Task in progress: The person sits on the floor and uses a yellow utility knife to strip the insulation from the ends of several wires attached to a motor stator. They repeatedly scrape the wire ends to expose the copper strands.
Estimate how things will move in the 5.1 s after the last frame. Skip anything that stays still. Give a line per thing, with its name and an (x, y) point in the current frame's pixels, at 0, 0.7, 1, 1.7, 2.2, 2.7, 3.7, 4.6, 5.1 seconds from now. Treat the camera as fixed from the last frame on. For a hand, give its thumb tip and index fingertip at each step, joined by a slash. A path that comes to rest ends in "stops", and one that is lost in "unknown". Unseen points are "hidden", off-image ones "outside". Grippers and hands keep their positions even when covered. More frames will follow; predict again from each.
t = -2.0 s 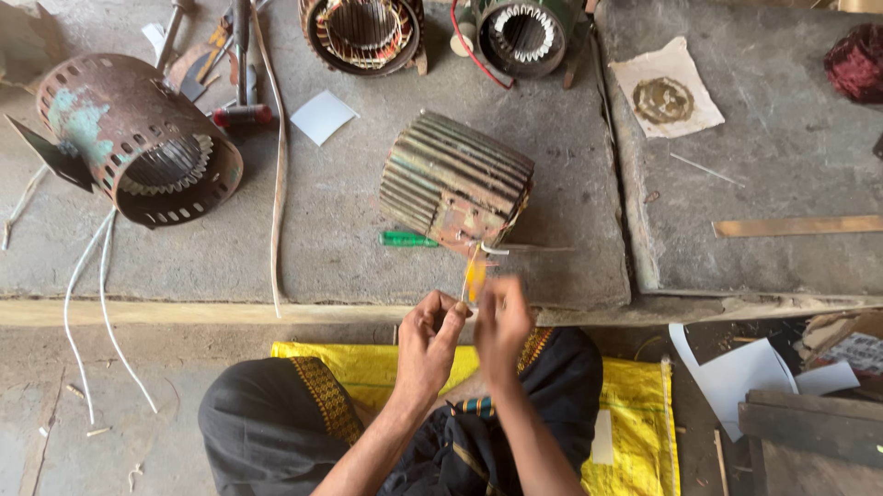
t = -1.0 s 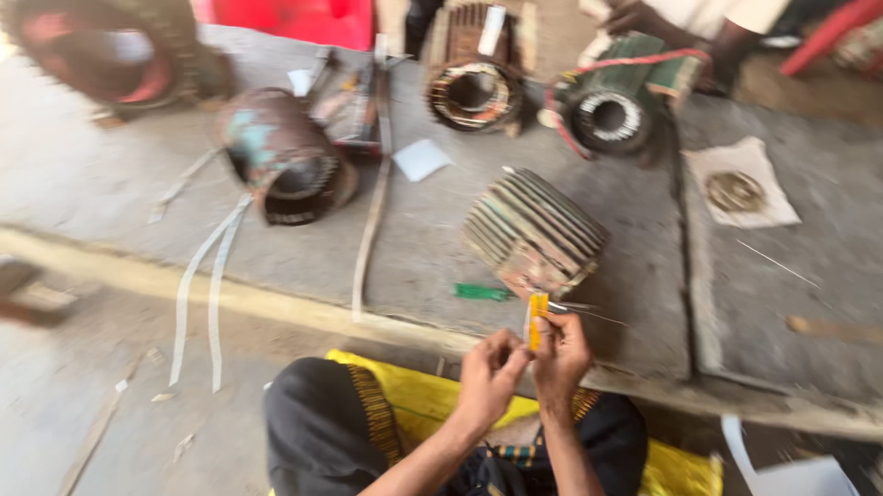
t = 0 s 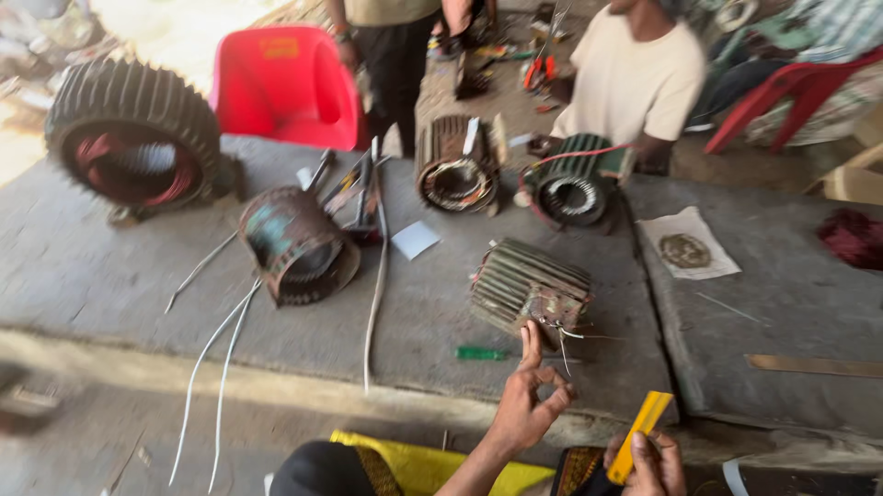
yellow utility knife blade: (639, 435) (660, 425) (654, 422) (661, 411) (655, 373) (687, 438) (681, 428) (630, 315) (624, 308)
finned olive-green motor stator with lead wires: (531, 291) (555, 303) (561, 285) (585, 277) stops
left hand: (567, 395)/(568, 392) (523, 274)/(511, 254) (532, 296)/(505, 273) (692, 309)/(692, 283) (665, 311)/(666, 313) (635, 376)/(622, 375) (691, 330)/(685, 311) (645, 299)/(646, 288) (646, 298)/(647, 281)
right hand: (638, 444)/(642, 433) (666, 427)/(655, 419) (656, 420)/(641, 407) (662, 420)/(652, 405) (647, 366)/(646, 359) (702, 445)/(685, 431) (678, 428)/(674, 416) (629, 315)/(633, 317) (623, 314)/(626, 320)

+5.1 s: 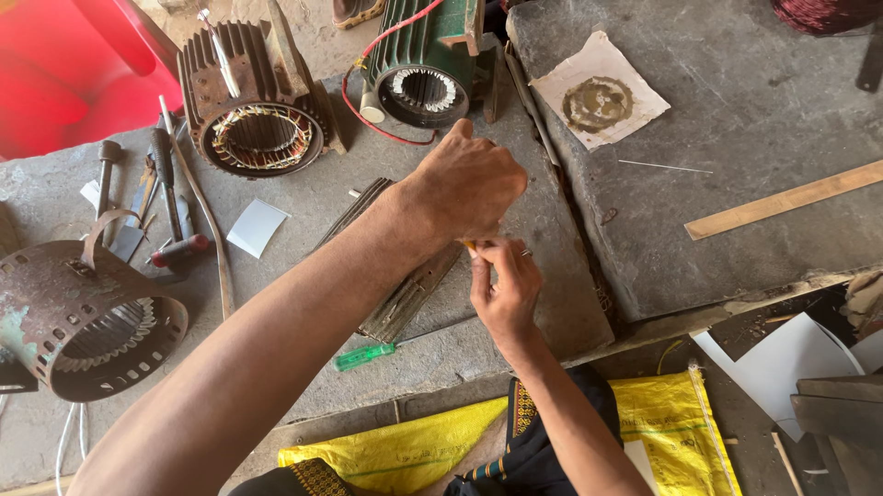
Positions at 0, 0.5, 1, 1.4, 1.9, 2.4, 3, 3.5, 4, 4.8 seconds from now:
yellow utility knife blade: (473, 245) (469, 239) (480, 233) (506, 221) (500, 225) (494, 229) (555, 274) (473, 334) (436, 283) (447, 266)
left hand: (488, 224)/(479, 204) (493, 222)/(485, 196) (494, 221)/(482, 193) (480, 209)/(479, 197) (487, 222)/(479, 191) (494, 224)/(476, 191) (472, 240)/(468, 233) (478, 283)/(463, 266) (411, 283)/(417, 248) (436, 242)/(430, 236)
right hand: (474, 253)/(483, 258) (480, 246)/(480, 256) (495, 242)/(492, 248) (509, 225)/(515, 231) (491, 234)/(491, 239) (499, 235)/(500, 237) (551, 281)/(554, 278) (479, 335)/(465, 334) (445, 271)/(427, 273) (455, 259)/(445, 267)

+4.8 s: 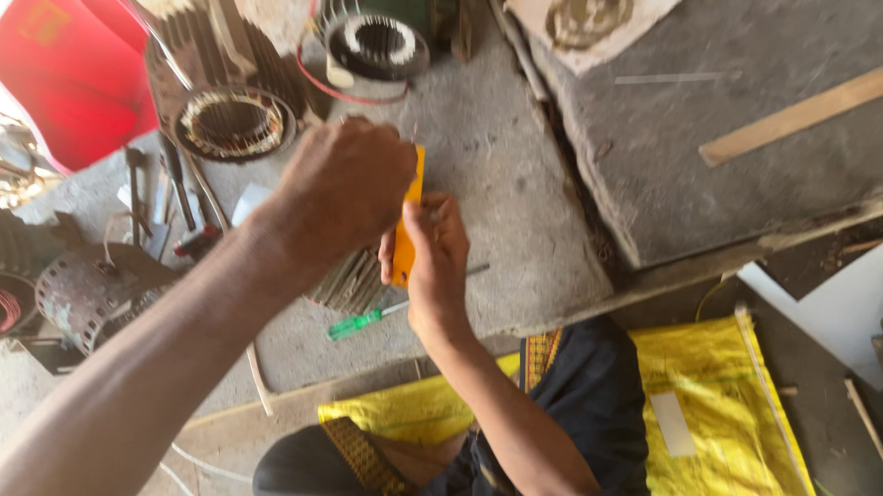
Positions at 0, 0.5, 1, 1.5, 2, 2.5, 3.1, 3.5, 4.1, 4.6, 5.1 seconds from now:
yellow utility knife blade: (408, 216) (415, 206) (401, 215) (399, 219) (413, 210) (410, 198) (414, 195) (467, 224) (439, 214) (415, 212) (429, 249)
left hand: (388, 191)/(384, 184) (392, 174)/(379, 175) (388, 172)/(382, 166) (389, 168)/(378, 162) (378, 171)/(377, 167) (391, 180)/(382, 172) (385, 167)/(377, 163) (391, 171)/(378, 173) (403, 267)/(410, 271) (412, 277)/(417, 279) (410, 281)/(414, 280)
right hand: (414, 207)/(408, 217) (421, 207)/(413, 215) (403, 196)/(396, 207) (399, 201)/(396, 209) (415, 195)/(413, 206) (409, 194)/(407, 209) (417, 197)/(411, 203) (473, 219)/(464, 223) (449, 218)/(449, 214) (447, 216)/(435, 210) (461, 246)/(441, 240)

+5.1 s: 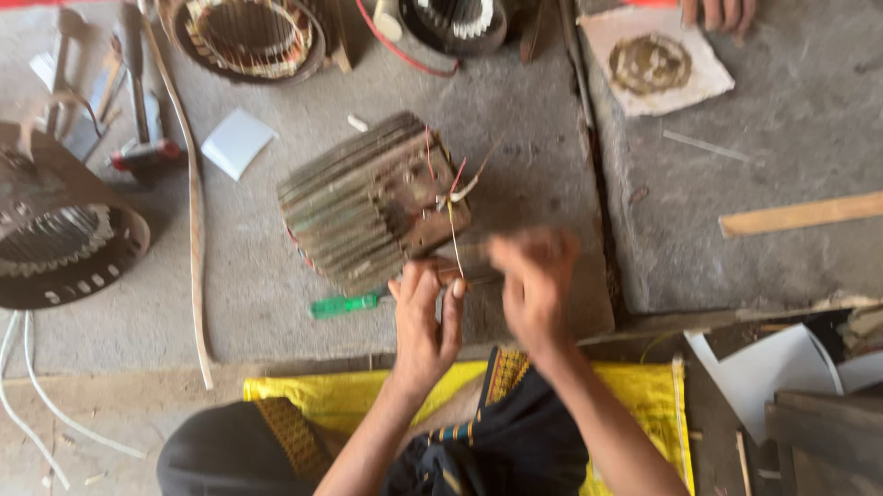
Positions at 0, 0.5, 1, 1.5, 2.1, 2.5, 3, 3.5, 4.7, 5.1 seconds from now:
yellow utility knife blade: (476, 254) (452, 258) (470, 245) (527, 312) (499, 211) (501, 190) (489, 201) (492, 200) (446, 262) (454, 223)
left hand: (459, 285)/(459, 283) (469, 282)/(461, 273) (467, 285)/(458, 278) (484, 268)/(473, 259) (526, 162)/(525, 134) (520, 174)/(516, 141) (518, 155)/(526, 132) (522, 151)/(520, 130) (429, 282)/(425, 279) (428, 291)/(425, 286)
right hand: (509, 257)/(493, 247) (487, 246)/(473, 240) (504, 237)/(488, 234) (531, 319)/(524, 304) (508, 214)/(513, 213) (514, 193)/(519, 198) (512, 202)/(515, 207) (514, 195)/(517, 201) (445, 271)/(448, 265) (462, 245)/(461, 241)

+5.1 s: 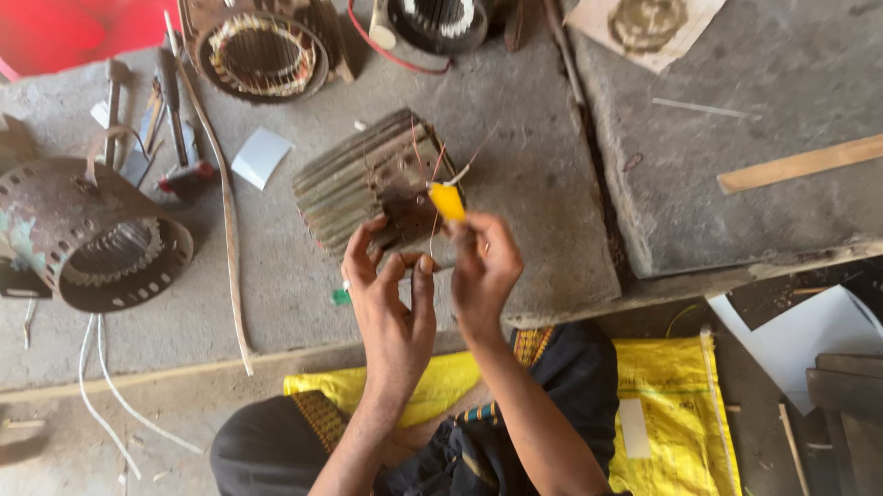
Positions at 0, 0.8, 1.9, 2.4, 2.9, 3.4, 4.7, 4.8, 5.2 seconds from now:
yellow utility knife blade: (451, 208) (443, 252) (471, 213) (561, 279) (533, 275) (466, 215) (449, 207) stops
left hand: (427, 268)/(425, 265) (429, 263)/(420, 262) (473, 262)/(467, 272) (483, 283)/(479, 290) (476, 248)/(506, 258) (472, 255)/(495, 272) (480, 246)/(498, 270) stops
right hand: (460, 228)/(459, 224) (454, 268)/(454, 259) (504, 195)/(486, 203) (561, 272)/(557, 264) (528, 275)/(524, 260) (484, 211)/(483, 205) (463, 207)/(466, 196) (466, 206)/(466, 195) (474, 202)/(469, 196)

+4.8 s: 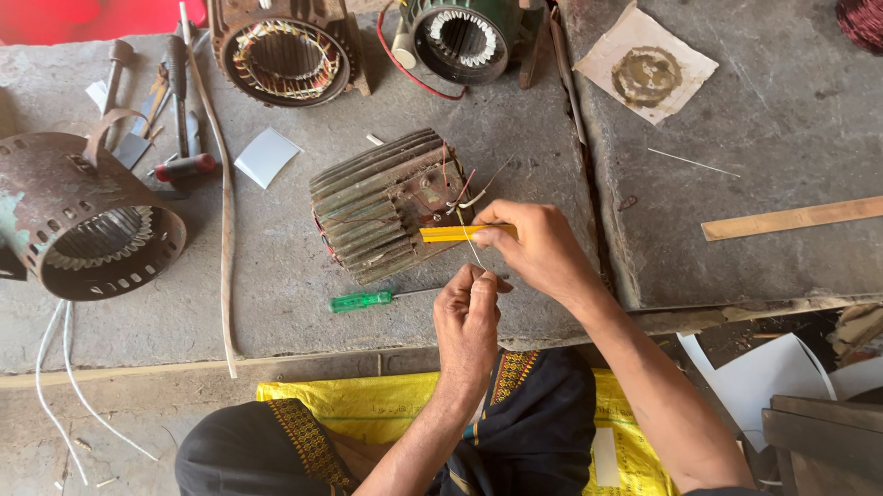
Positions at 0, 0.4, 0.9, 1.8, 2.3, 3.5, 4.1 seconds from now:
yellow utility knife blade: (462, 233) (461, 232) (469, 273) (488, 228) (470, 230) (460, 278) (546, 275)
left hand: (488, 273)/(500, 297) (489, 274)/(501, 298) (485, 277)/(499, 299) (480, 287)/(491, 295) (479, 295)/(491, 302) (483, 293)/(490, 296) (479, 299)/(485, 305)
right hand: (477, 233)/(477, 222) (484, 230)/(480, 224) (507, 267)/(490, 265) (488, 237)/(491, 222) (480, 245)/(480, 235) (501, 259)/(477, 258) (552, 286)/(548, 271)

